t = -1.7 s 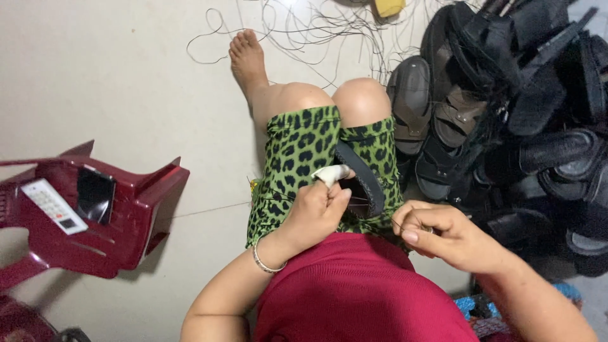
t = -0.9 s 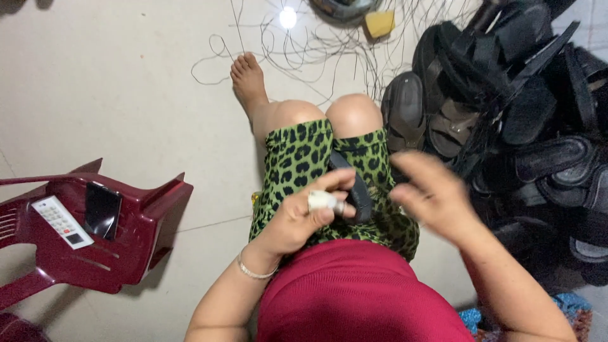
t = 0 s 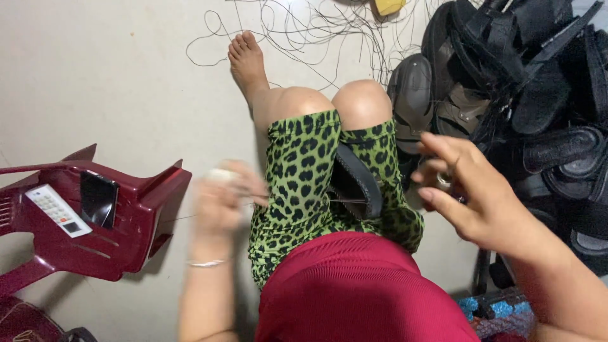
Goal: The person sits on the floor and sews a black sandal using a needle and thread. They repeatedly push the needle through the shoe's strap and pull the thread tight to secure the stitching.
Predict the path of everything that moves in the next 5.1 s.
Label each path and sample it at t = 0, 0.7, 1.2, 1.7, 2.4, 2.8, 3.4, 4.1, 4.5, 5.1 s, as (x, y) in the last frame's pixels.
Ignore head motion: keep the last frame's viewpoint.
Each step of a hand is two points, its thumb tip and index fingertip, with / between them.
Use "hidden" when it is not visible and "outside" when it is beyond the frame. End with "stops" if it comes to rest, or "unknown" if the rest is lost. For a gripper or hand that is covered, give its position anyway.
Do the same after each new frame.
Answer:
sewing awl needle: (447, 182) (382, 197) (371, 194) (374, 197) (378, 197) (379, 199) (370, 199) hidden hidden hidden
thin dark sewing thread: (347, 200) (362, 204) (358, 203) (354, 201) (352, 207) (361, 212) (356, 203) (375, 200) (365, 199) (348, 199)
left hand: (248, 186)/(254, 182) (376, 219)/(355, 166) (377, 213)/(355, 162) (342, 204)/(348, 197) (344, 211)/(340, 183) (353, 215)/(348, 179) (354, 208)/(340, 165) (359, 201)/(333, 212) (336, 201)/(342, 196) (304, 195)/(325, 197)
right hand: (421, 199)/(417, 147) (410, 214)/(381, 192) (378, 199)/(384, 191) (383, 206)/(380, 192) (405, 210)/(381, 192) (406, 209)/(381, 194) (391, 206)/(389, 202) (404, 201)/(401, 208) (385, 229)/(363, 220) (396, 190)/(389, 165)

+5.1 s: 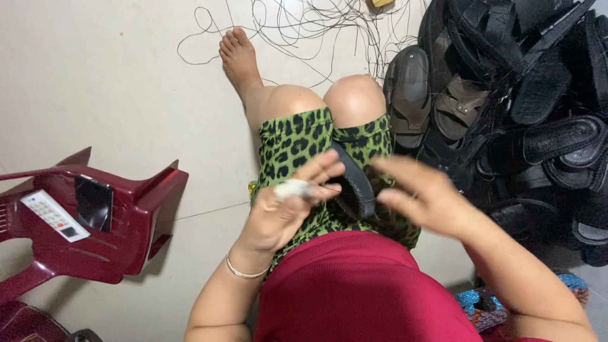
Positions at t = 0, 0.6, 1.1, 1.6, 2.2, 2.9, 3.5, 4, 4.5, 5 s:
black sandal with brown straps: (351, 182) (351, 182) (343, 182) (338, 136) (341, 125) (336, 116) (341, 125) (343, 132) (336, 134) (343, 142)
thin dark sewing thread: (342, 199) (337, 189) (239, 195) (234, 223) hidden hidden hidden hidden hidden hidden
left hand: (296, 198)/(317, 200) (223, 153)/(253, 158) (227, 209)/(250, 225) (197, 208)/(212, 217) (373, 231)/(358, 172) (377, 212)/(362, 164) (357, 227)/(352, 228) (359, 207)/(365, 190) (348, 193)/(351, 179) (340, 197)/(345, 187)
right hand: (392, 188)/(384, 164) (401, 139)/(401, 177) (334, 187)/(337, 152) (371, 180)/(375, 161) (400, 220)/(386, 205) (404, 215)/(384, 201) (386, 208)/(381, 198) (436, 229)/(407, 203) (451, 254)/(458, 274) (398, 243)/(397, 257)

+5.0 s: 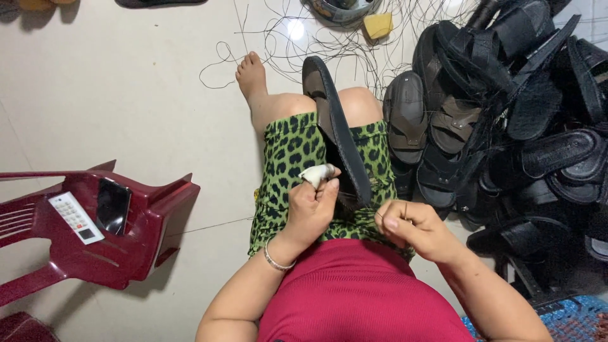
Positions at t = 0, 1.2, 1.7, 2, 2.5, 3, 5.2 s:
black sandal with brown straps: (335, 131) (332, 122) (332, 122) (332, 122) (330, 120) (328, 116) (332, 130)
sewing awl needle: hidden hidden (415, 165) (370, 189) (369, 186) (363, 184) hidden
thin dark sewing thread: hidden (331, 185) (332, 192) (306, 194) hidden hidden (380, 187)
left hand: (334, 181)/(338, 172) (221, 135)/(235, 144) (291, 191)/(289, 200) (257, 168)/(233, 151) (366, 204)/(349, 156) (367, 201)/(349, 155) unknown
right hand: (386, 219)/(386, 236) (398, 166)/(389, 198) (400, 185)/(392, 139) (394, 204)/(373, 182) (395, 195)/(374, 185) (371, 187)/(375, 181) (598, 187)/(570, 201)

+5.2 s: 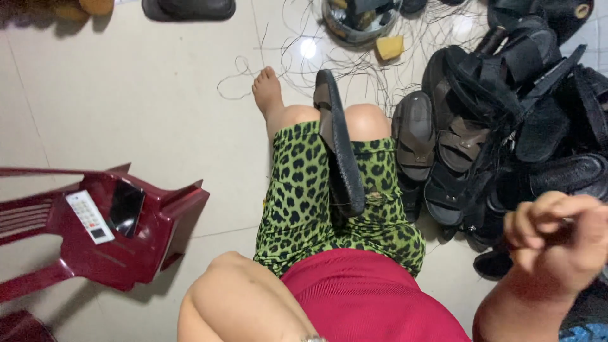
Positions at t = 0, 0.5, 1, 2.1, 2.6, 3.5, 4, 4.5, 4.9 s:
black sandal with brown straps: (338, 143) (338, 143) (338, 143) (327, 152) (326, 151) (329, 152) (327, 151) (338, 155) (332, 155)
sewing awl needle: hidden hidden hidden (333, 228) (328, 223) (326, 223) (326, 221) (349, 228) (345, 227)
thin dark sewing thread: (380, 201) (381, 200) (383, 198) hidden hidden hidden hidden (286, 231) (312, 245)
right hand: (589, 207)/(562, 219) (491, 199)/(469, 205) (423, 195)/(408, 193) (353, 239)/(337, 223) (350, 232)/(329, 220) (337, 229)/(327, 226) (331, 227)/(330, 222) (353, 241)/(350, 205) (346, 240)/(342, 208)

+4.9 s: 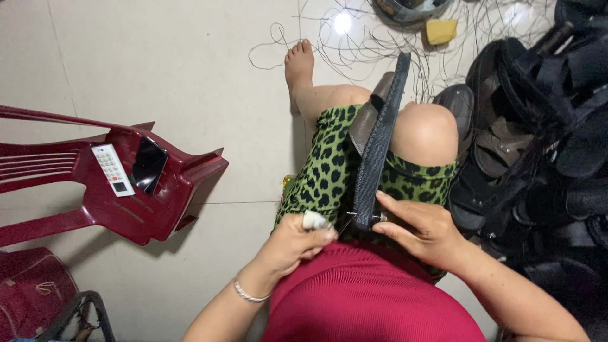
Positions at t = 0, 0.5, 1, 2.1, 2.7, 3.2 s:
thin dark sewing thread: (342, 228) (325, 233) (331, 216) hidden hidden hidden
left hand: (333, 236)/(333, 236) (301, 258)/(305, 254) (326, 216)/(326, 205) (374, 240)/(353, 183) (380, 219)/(366, 163) (378, 232)/(338, 168)
right hand: (378, 230)/(381, 196) (374, 231)/(376, 197) (372, 227)/(367, 200) (384, 239)/(371, 210) (410, 210)/(392, 202) (431, 228)/(422, 213)

